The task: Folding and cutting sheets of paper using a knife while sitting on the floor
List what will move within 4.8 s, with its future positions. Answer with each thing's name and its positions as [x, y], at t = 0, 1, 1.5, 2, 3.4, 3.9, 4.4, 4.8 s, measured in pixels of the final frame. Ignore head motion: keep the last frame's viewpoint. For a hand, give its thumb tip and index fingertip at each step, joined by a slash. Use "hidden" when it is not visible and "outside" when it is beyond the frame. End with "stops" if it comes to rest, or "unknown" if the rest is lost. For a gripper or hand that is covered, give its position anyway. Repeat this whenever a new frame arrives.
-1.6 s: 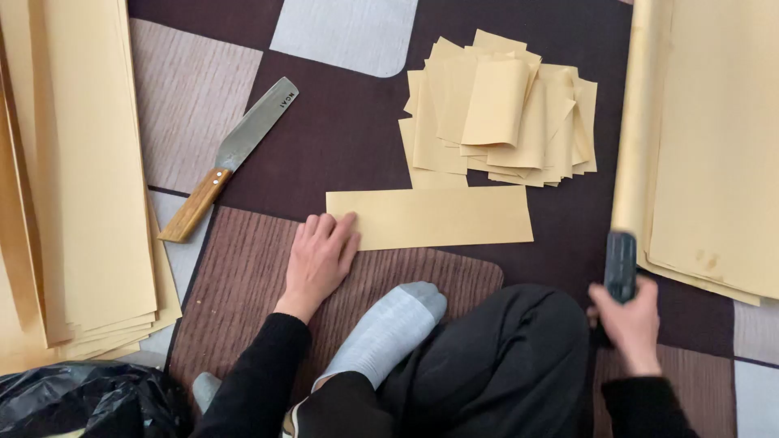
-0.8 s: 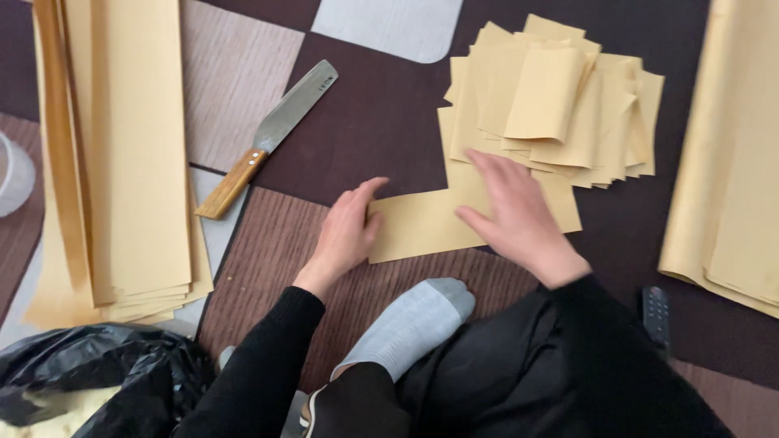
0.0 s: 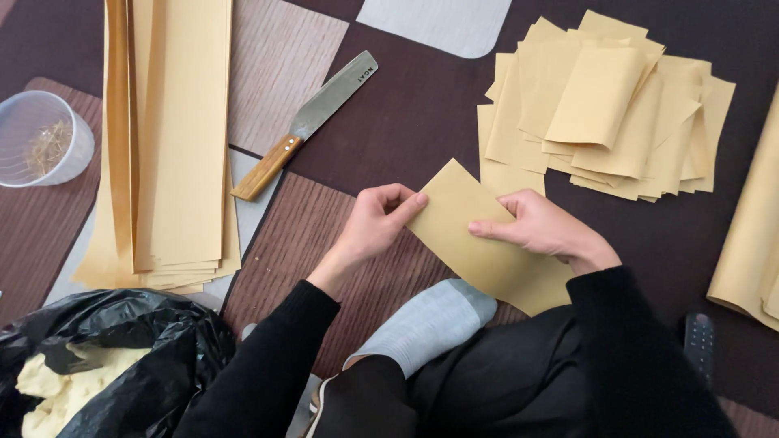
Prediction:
wooden-handled knife: [306, 124] [306, 124] [328, 157] [354, 125] [403, 194] [396, 192] [400, 195] [459, 215]
tan paper strip: [499, 246] [538, 244] [577, 239] [644, 202] [654, 205] [658, 201] [646, 199] [577, 223]
left hand: [425, 199]/[424, 211] [366, 187]/[365, 176] [314, 193]/[306, 151] [358, 152]/[332, 122] [362, 204]/[348, 166] [362, 202]/[348, 164] [365, 205]/[349, 166] [408, 204]/[395, 166]
right hand: [472, 232]/[486, 240] [527, 237]/[530, 230] [581, 224]/[582, 219] [655, 198]/[651, 190] [680, 197]/[654, 189] [685, 194]/[656, 183] [676, 190]/[648, 181] [587, 214]/[581, 209]

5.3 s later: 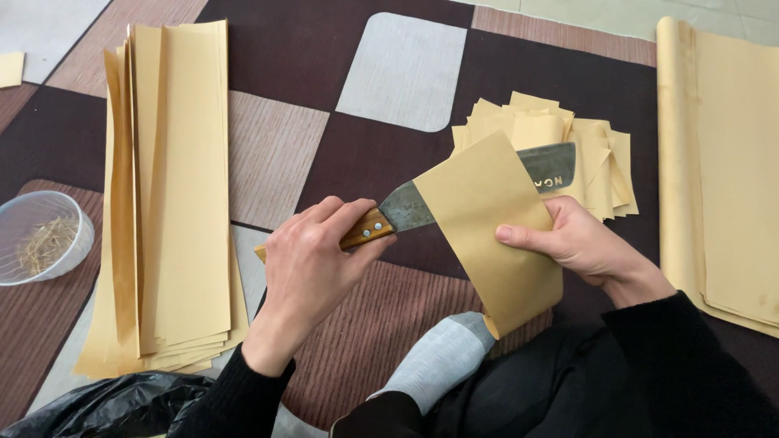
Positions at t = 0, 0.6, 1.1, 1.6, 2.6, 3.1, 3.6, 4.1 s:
wooden-handled knife: [411, 204] [366, 215] [403, 211] [377, 214] [386, 207] [368, 212] [405, 202] [326, 203]
tan paper strip: [502, 241] [530, 240] [505, 249] [523, 240] [498, 256] [516, 259] [503, 275] [625, 174]
left hand: [383, 236]/[369, 207] [336, 252]/[320, 216] [379, 248]/[367, 213] [355, 248]/[343, 218] [381, 249]/[371, 215] [354, 255]/[343, 220] [375, 254]/[365, 219] [307, 242]/[285, 231]
right hand: [505, 238]/[496, 224] [537, 237]/[532, 234] [510, 249]/[504, 249] [532, 242]/[529, 242] [510, 262]/[504, 255] [534, 268]/[529, 264] [521, 288]/[522, 292] [650, 183]/[645, 160]

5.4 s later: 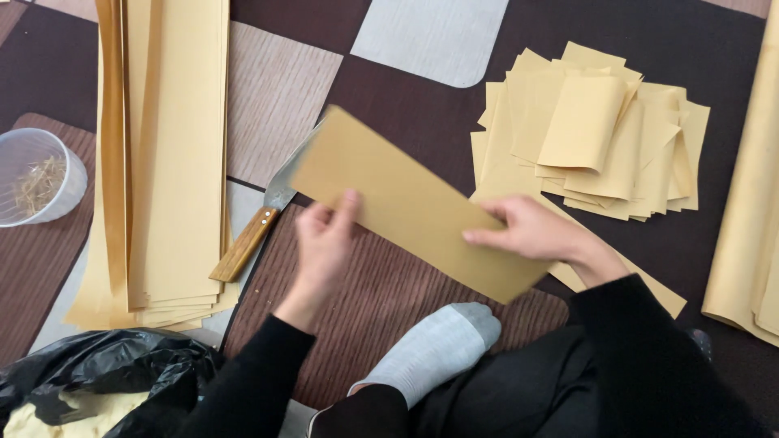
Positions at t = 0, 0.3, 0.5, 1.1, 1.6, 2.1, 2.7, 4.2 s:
tan paper strip: [414, 207] [377, 205] [373, 216] [417, 229] [414, 233] stops
left hand: [357, 195]/[362, 198] [299, 191]/[310, 190] [296, 195]/[288, 171] [416, 253]/[431, 215] [445, 273]/[444, 231] [385, 251]/[381, 214] [373, 259]/[375, 223] [374, 260]/[376, 222]
right hand: [473, 239]/[473, 237] [471, 231]/[474, 231] [462, 219]/[464, 215] [468, 209]/[471, 199] [469, 220]/[466, 225] [465, 223]/[465, 228] [464, 225]/[466, 230] [463, 233]/[468, 239]

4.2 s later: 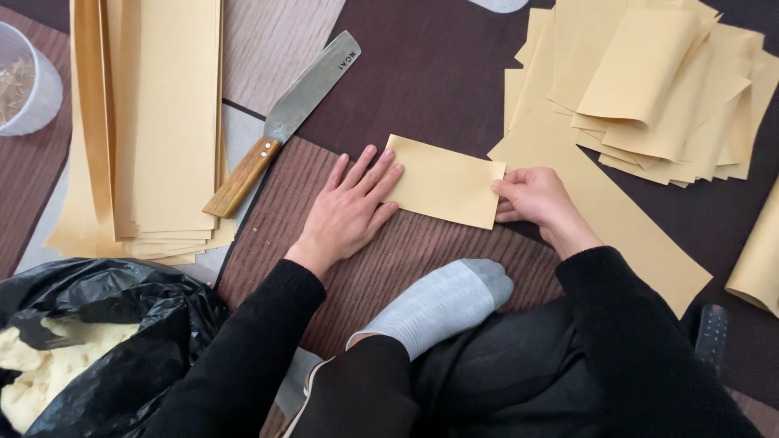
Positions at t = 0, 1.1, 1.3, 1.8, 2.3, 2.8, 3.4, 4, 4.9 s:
tan paper strip: [442, 183] [451, 178] [451, 179] [452, 179] [453, 179] [444, 179] [446, 193] [429, 164] [517, 143]
left hand: [397, 206]/[401, 164] [397, 220]/[403, 176] [397, 237]/[402, 193] [397, 248]/[402, 202] [397, 248]/[402, 203] [397, 246]/[398, 199] [373, 199]/[370, 162] [394, 136]/[391, 141] [285, 165]/[256, 131]
right hand: [495, 184]/[499, 191] [402, 183]/[397, 153] [404, 183]/[399, 155] [402, 184]/[394, 161] [407, 150]/[402, 130] [442, 169]/[454, 114] [462, 184]/[467, 171] [442, 194]/[446, 188] [531, 164]/[521, 157]

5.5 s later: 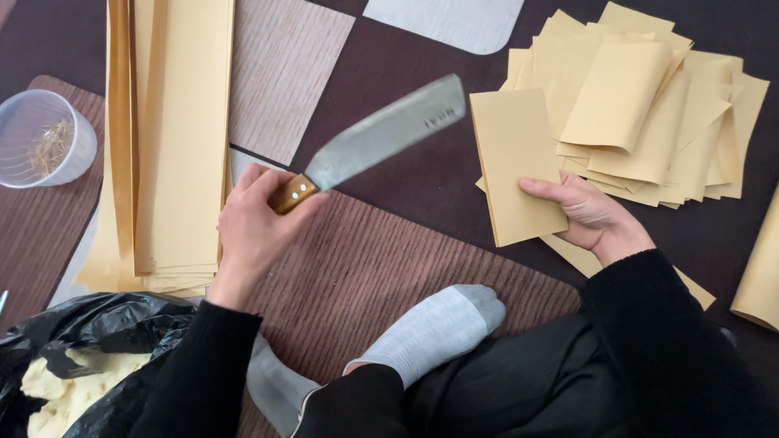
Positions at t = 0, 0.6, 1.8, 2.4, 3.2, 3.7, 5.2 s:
wooden-handled knife: [332, 165] [345, 181] [340, 179] [390, 166] [348, 171] [399, 169] [417, 170]
tan paper strip: [519, 167] [518, 166] [519, 164] [485, 183] [499, 185] [483, 193] [488, 193]
left hand: [328, 203]/[297, 187] [327, 217]/[304, 193] [324, 214]/[301, 189] [367, 201]/[348, 174] [329, 207]/[308, 180] [374, 201]/[358, 172] [394, 197]/[378, 166]
right hand: [530, 187]/[520, 177] [531, 185]/[520, 175] [530, 183]/[520, 175] [495, 205]/[492, 201] [508, 206]/[506, 199] [495, 217]/[494, 211] [503, 218]/[500, 202]

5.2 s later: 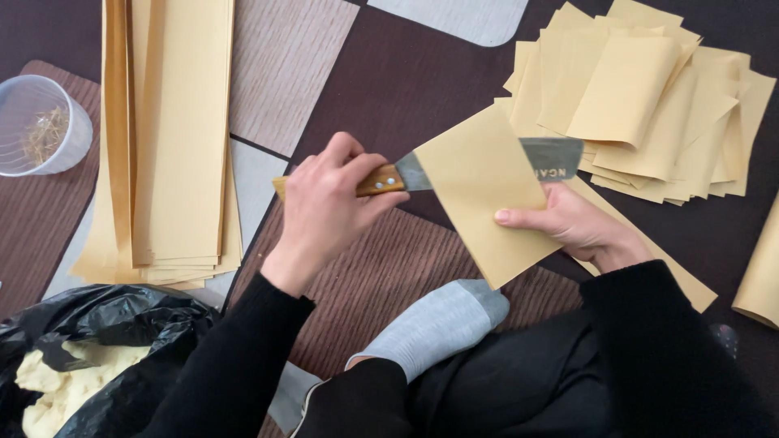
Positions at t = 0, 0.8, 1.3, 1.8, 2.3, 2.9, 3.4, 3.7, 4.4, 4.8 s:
wooden-handled knife: [421, 170] [422, 169] [342, 159] [417, 167] [384, 167] [358, 159] [418, 169] [372, 160] [401, 167] [363, 165]
tan paper strip: [489, 195] [490, 193] [499, 193] [484, 207] [491, 200] [487, 202] [481, 214] [484, 208] [478, 219] [487, 213]
left hand: [396, 197]/[381, 166] [394, 197]/[379, 165] [316, 193]/[296, 161] [391, 196]/[378, 163] [353, 197]/[339, 167] [331, 193]/[314, 161] [396, 198]/[382, 168] [344, 193]/[329, 160] [370, 199]/[358, 164] [336, 197]/[319, 167]
right hand: [504, 220]/[501, 205] [504, 217]/[502, 207] [513, 215]/[509, 208] [499, 230]/[499, 222] [506, 224]/[504, 215] [507, 224]/[503, 216] [497, 235]/[497, 226] [502, 231]/[500, 223] [497, 240]/[498, 231] [506, 236]/[503, 225]

